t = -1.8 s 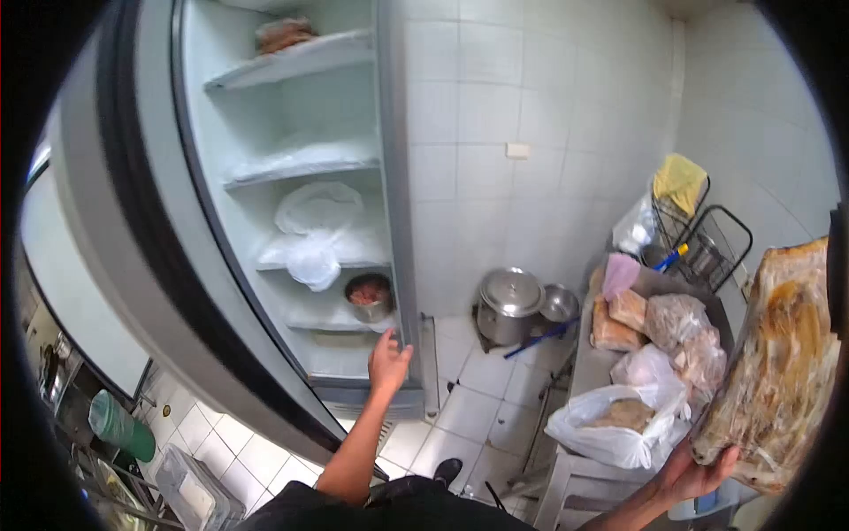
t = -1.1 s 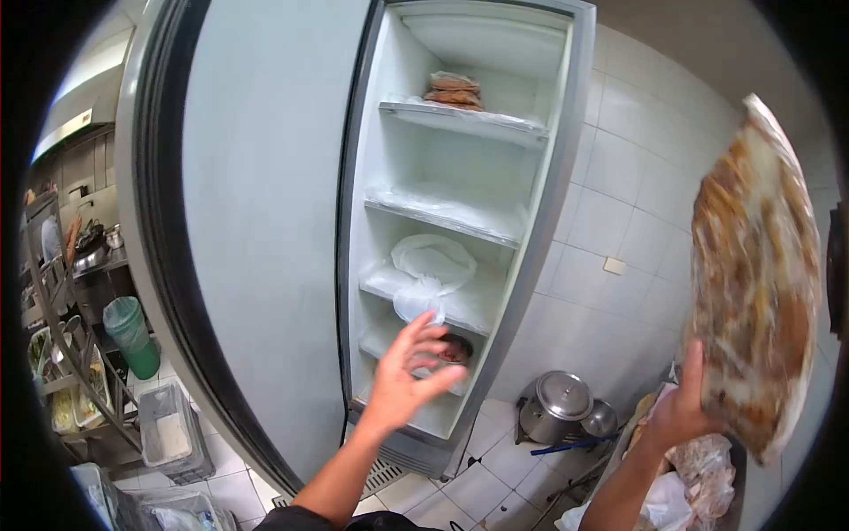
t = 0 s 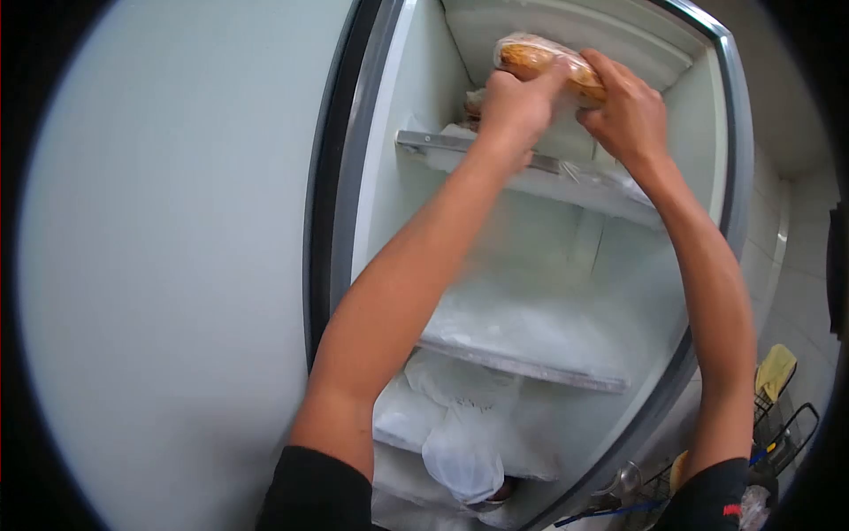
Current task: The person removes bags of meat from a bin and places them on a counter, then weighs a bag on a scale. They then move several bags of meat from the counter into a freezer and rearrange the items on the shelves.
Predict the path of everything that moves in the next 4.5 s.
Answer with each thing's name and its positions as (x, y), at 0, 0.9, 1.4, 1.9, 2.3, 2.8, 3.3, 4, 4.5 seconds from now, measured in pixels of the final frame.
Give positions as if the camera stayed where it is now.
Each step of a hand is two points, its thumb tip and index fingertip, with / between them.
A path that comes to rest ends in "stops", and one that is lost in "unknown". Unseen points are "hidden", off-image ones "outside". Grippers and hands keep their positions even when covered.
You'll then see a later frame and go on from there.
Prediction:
long plastic-wrapped meat slab: (549, 65) (495, 78) (511, 75) stops
left hand: (564, 69)/(548, 72) (492, 122)/(480, 137) (493, 254)/(473, 213) (541, 487)/(528, 471) outside unknown
right hand: (594, 103)/(585, 57) (517, 90)/(509, 78) (607, 46)/(575, 24) (718, 465)/(716, 455) unknown

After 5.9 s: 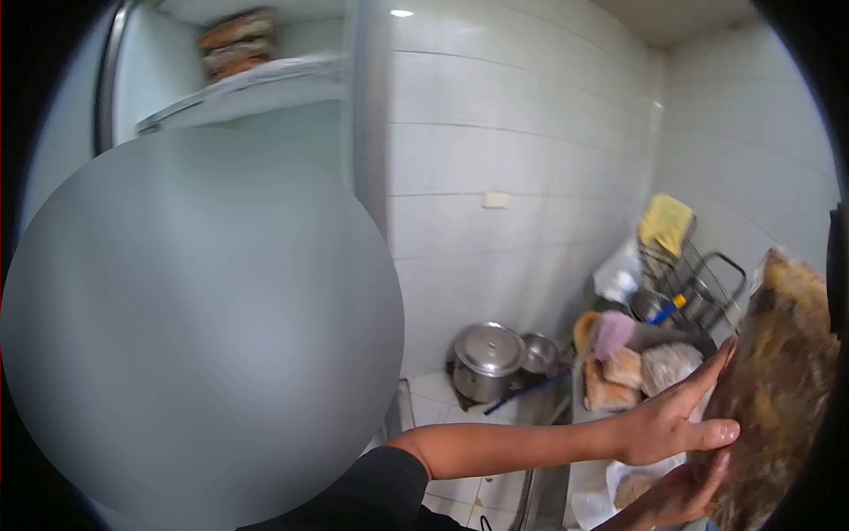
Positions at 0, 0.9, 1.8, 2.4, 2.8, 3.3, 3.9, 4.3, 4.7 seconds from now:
brown plastic-wrapped meat slab: (776, 392) outside hidden hidden hidden hidden hidden hidden hidden
orange plastic-wrapped meat slab: (634, 490) (634, 490) (634, 490) (634, 490) (634, 490) (630, 491) (620, 495) (616, 491) (610, 487)
left hand: (725, 434)/(727, 340) (202, 254)/(192, 238) (205, 247)/(198, 241) unknown
right hand: (720, 460)/(734, 440) outside (283, 66)/(286, 60) unknown

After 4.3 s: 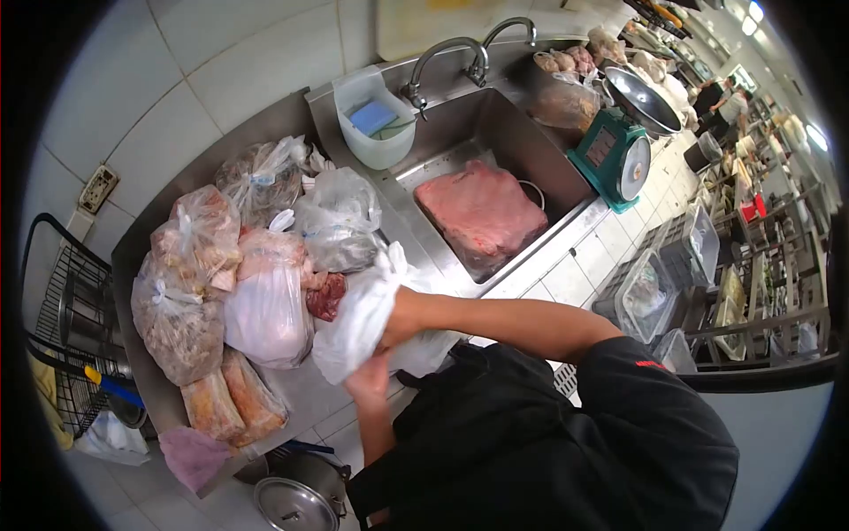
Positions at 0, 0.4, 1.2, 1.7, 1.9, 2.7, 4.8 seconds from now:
orange plastic-wrapped meat slab: (387, 322) (411, 351) (420, 305) (397, 285) (417, 292) (440, 251) hidden
white plastic carrier bag: (371, 319) (383, 303) (391, 279) (355, 287) (357, 296) (359, 318) (359, 318)
left hand: (328, 349)/(349, 321) (317, 299)/(332, 290) (396, 310)/(395, 313) (380, 305)/(384, 314) (365, 315)/(366, 317) (441, 375)/(421, 375) unknown
right hand: (371, 340)/(351, 330) (443, 334)/(405, 317) (411, 299)/(430, 266) (388, 279)/(397, 257) (444, 291)/(431, 271) (493, 205)/(438, 211) unknown

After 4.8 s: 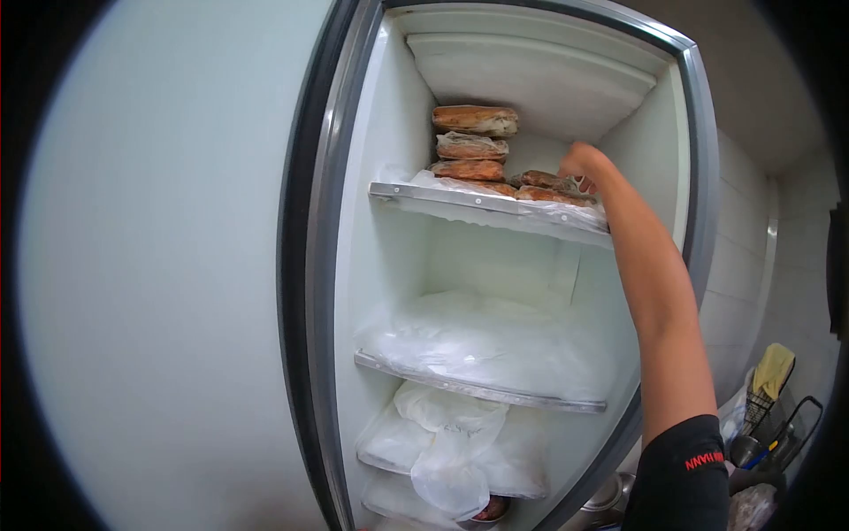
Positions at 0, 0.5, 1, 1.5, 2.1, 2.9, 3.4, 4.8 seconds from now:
knotted clear bag of meat pieces: (752, 508) (752, 508) (752, 508) (752, 508) (752, 508) (746, 507) (746, 509) outside
upright freezer door: (153, 265) (153, 265) (153, 265) hidden hidden hidden hidden outside

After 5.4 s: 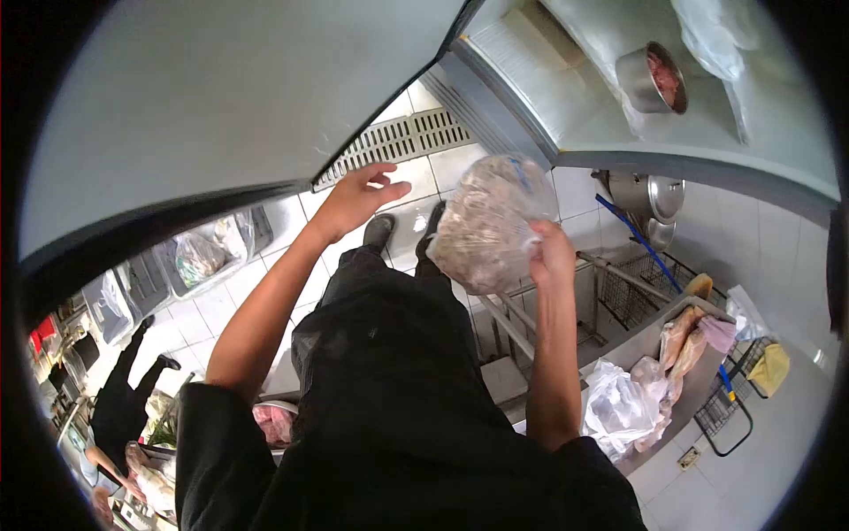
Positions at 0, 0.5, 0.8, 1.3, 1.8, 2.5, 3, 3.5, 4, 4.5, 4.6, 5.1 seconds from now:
knotted clear bag of meat pieces: (494, 223) (446, 206) (444, 209) (467, 181) (590, 93) (599, 107) (606, 117) (606, 117) hidden hidden hidden hidden
left hand: (408, 189)/(394, 173) (391, 218)/(379, 225) (395, 228)/(399, 235) (434, 200)/(440, 212) (572, 84)/(576, 86) (409, 139)/(402, 149) (551, 253)/(546, 251) (571, 465)/(566, 462) (487, 485)/(483, 484) (472, 500)/(469, 501) (477, 507)/(473, 506) (570, 485)/(564, 478)
right hand: (535, 226)/(534, 219) (470, 204)/(472, 204) (460, 213)/(463, 209) (493, 184)/(493, 184) (592, 107)/(598, 105) (556, 282)/(558, 278) (526, 441)/(526, 448) (491, 510)/(483, 513) (491, 498)/(493, 498) (484, 514)/(487, 514) (486, 510)/(485, 510) (470, 520)/(460, 518)

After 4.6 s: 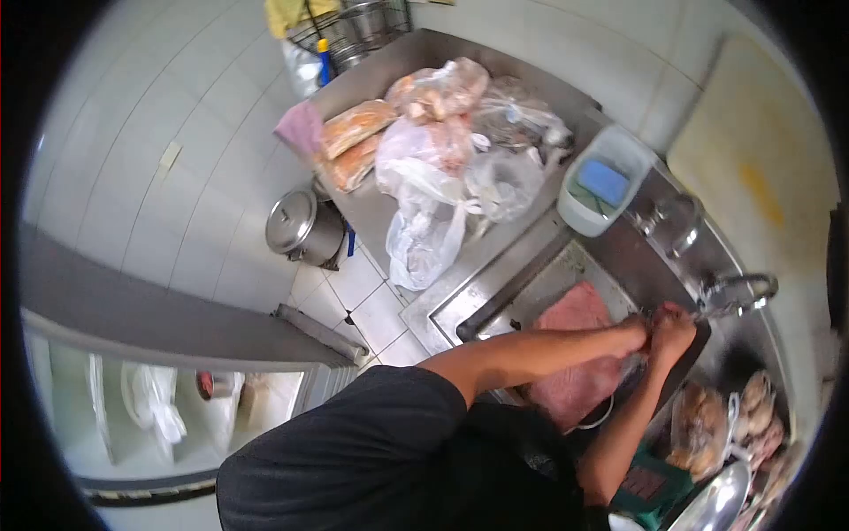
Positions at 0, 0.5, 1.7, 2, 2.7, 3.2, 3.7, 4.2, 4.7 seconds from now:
pair of wrapped orange meat packs: (354, 142) (354, 142) (358, 140) (355, 146) (354, 160) (348, 181) (342, 200) (338, 211) (436, 301)
left hand: (656, 333)/(655, 340) (516, 266)/(524, 266) (349, 122)/(352, 130) (338, 131)/(342, 133) (339, 137)/(351, 145) (329, 159)/(343, 173) (335, 156)/(353, 168) (345, 161)/(371, 173) (411, 251)/(457, 266)
right hand: (664, 312)/(666, 307) (707, 290)/(708, 303) (350, 122)/(362, 127) (343, 141)/(362, 146) (340, 148)/(364, 148) (336, 163)/(354, 164) (336, 186)/(343, 184) (326, 197)/(334, 192) (462, 326)/(448, 287)

